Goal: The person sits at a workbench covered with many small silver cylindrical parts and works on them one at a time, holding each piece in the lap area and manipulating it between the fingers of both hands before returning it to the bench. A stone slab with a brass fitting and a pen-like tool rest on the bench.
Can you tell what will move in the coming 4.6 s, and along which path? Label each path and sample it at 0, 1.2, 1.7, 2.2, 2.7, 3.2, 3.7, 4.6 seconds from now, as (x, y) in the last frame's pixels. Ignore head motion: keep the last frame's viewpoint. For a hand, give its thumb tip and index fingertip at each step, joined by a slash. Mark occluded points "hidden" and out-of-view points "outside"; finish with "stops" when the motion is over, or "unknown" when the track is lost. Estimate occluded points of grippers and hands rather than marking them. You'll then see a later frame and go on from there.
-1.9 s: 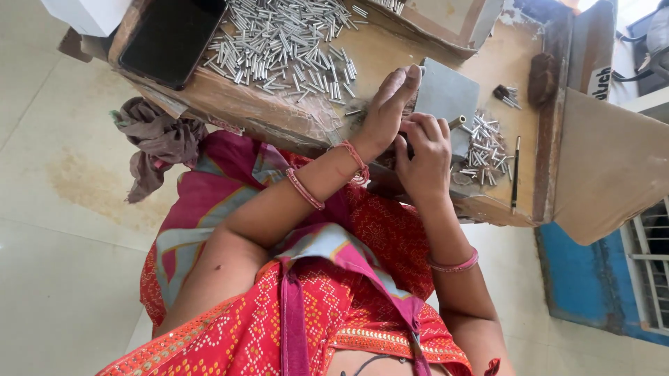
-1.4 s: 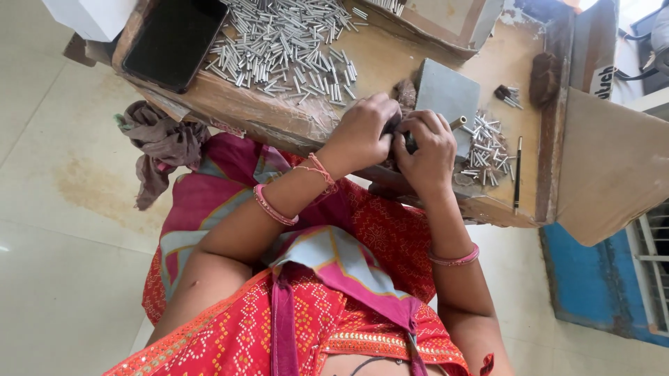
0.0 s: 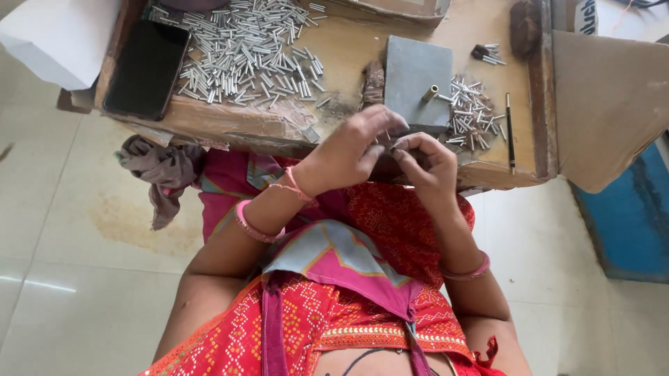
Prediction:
small silver metal tube: hidden hidden (426, 170) (429, 178) (432, 185) (423, 191) (419, 191) (415, 186)
left hand: (369, 141)/(396, 122) (322, 102)/(327, 95) (415, 171)/(425, 165) (417, 180)/(429, 172) (425, 185)/(423, 177) (417, 192)/(411, 187) (415, 194)/(409, 187) (410, 189)/(404, 186)
right hand: (403, 150)/(406, 148) (418, 176)/(420, 171) (433, 173)/(431, 169) (434, 181)/(428, 177) (449, 194)/(450, 188) (434, 196)/(436, 193) (427, 198)/(430, 195) (417, 192)/(420, 188)

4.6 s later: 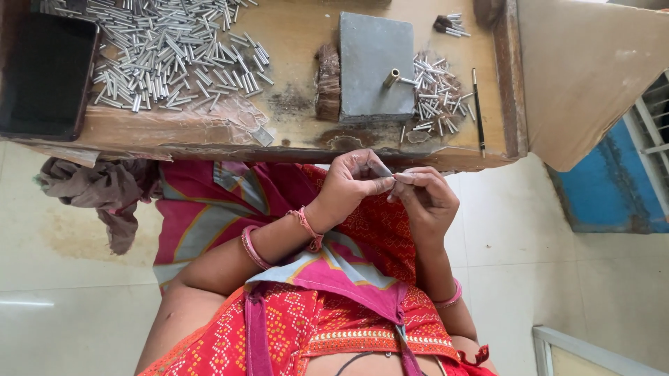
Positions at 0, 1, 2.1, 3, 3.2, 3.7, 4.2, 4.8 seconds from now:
left hand: (390, 180)/(383, 178) (391, 177)/(387, 176) (390, 186)/(384, 183) (391, 189)/(385, 188) (392, 189)/(385, 189) (393, 188)/(388, 188) (395, 188)/(391, 189) (411, 184)/(405, 181)
right hand: (397, 182)/(400, 178) (399, 181)/(398, 177) (395, 191)/(397, 185) (394, 191)/(395, 187) (394, 190)/(393, 186) (393, 193)/(388, 187) (396, 195)/(394, 191) (410, 192)/(413, 190)

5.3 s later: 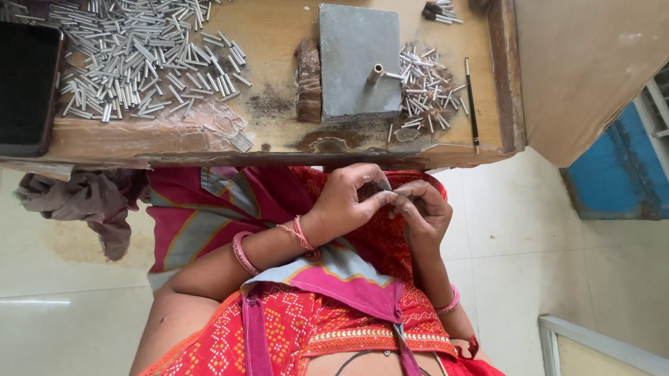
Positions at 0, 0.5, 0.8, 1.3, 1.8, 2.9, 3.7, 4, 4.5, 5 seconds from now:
small silver metal tube: hidden hidden hidden hidden hidden (406, 191) (403, 192) (403, 190) (391, 184) (377, 165)
left hand: (392, 197)/(384, 189) (391, 195)/(382, 189) (388, 195)/(380, 190) (389, 193)/(380, 192) (389, 192)/(383, 193) (400, 190)/(393, 192) (398, 193)/(388, 192) (396, 194)/(389, 196) (384, 181)/(380, 189) (373, 170)/(372, 161)
right hand: (399, 197)/(400, 194) (398, 195)/(398, 191) (394, 195)/(393, 192) (391, 193)/(393, 191) (393, 193)/(394, 191) (410, 194)/(412, 188) (408, 194)/(411, 190) (404, 195)/(411, 182) (393, 191)/(405, 168) (396, 167)/(401, 158)

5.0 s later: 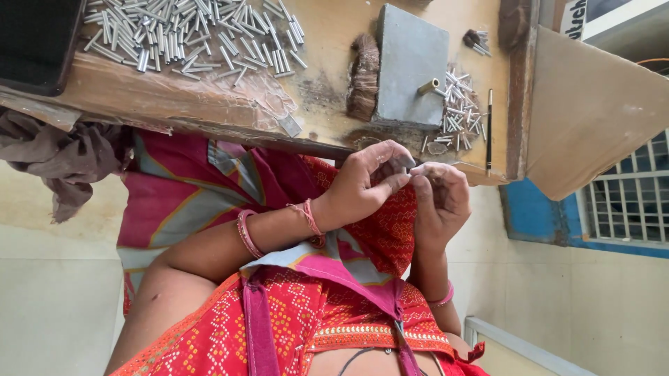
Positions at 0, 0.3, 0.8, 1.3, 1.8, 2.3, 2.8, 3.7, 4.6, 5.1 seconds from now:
small silver metal tube: (409, 172) (418, 175) (413, 189) (404, 209) (412, 195) (408, 179) hidden hidden (398, 171) (395, 172)
left hand: (406, 176)/(408, 169) (407, 180)/(410, 172) (403, 191)/(407, 185) (407, 197)/(414, 196) (402, 194)/(406, 188) (373, 152)/(375, 146) (352, 156)/(356, 145) (353, 124)/(360, 107) (395, 171)/(395, 160) (388, 175)/(388, 168)
right hand: (423, 177)/(431, 170) (410, 186)/(437, 171) (419, 189)/(423, 187) (419, 193)/(423, 192) (422, 197)/(438, 178) (424, 173)/(425, 168) (376, 134)/(379, 129) (379, 148)/(379, 129) (403, 174)/(410, 171) (396, 180)/(401, 172)

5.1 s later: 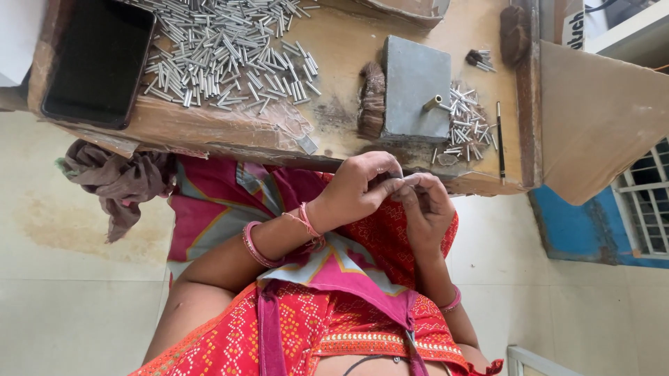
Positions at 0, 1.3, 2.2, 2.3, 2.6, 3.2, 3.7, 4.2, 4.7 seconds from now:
left hand: (396, 183)/(396, 176) (398, 189)/(394, 182) (404, 185)/(404, 181) (405, 186)/(404, 182) (405, 185)/(405, 183) (403, 185)/(402, 181) (403, 185)/(403, 180) (406, 197)/(409, 191) (405, 195)/(412, 190)
right hand: (405, 188)/(409, 181) (372, 203)/(373, 192) (369, 204)/(367, 195) (370, 205)/(368, 194) (368, 209)/(366, 198) (367, 208)/(367, 196) (373, 205)/(376, 193) (389, 208)/(383, 194) (388, 210)/(386, 206)

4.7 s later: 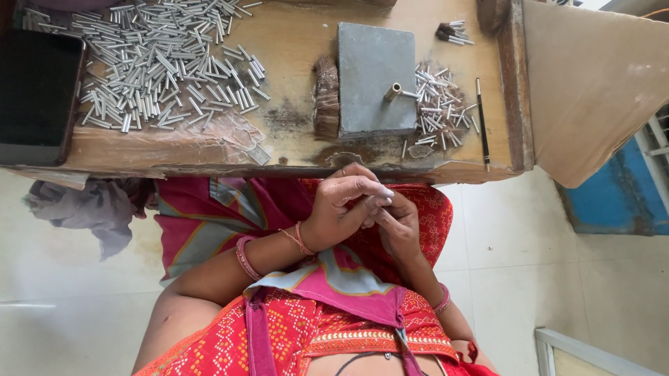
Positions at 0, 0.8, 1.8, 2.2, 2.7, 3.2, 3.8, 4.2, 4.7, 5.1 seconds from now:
left hand: (380, 198)/(385, 193) (380, 201)/(389, 190) (376, 204)/(386, 200) (375, 207)/(387, 200) (379, 204)/(388, 198) (380, 204)/(379, 198) stops
right hand: (377, 208)/(374, 204) (384, 204)/(382, 199) (381, 209)/(378, 208) (381, 211)/(377, 210) (380, 209)/(377, 209) (389, 208)/(390, 202) (392, 201)/(397, 198) (394, 206)/(398, 200) stops

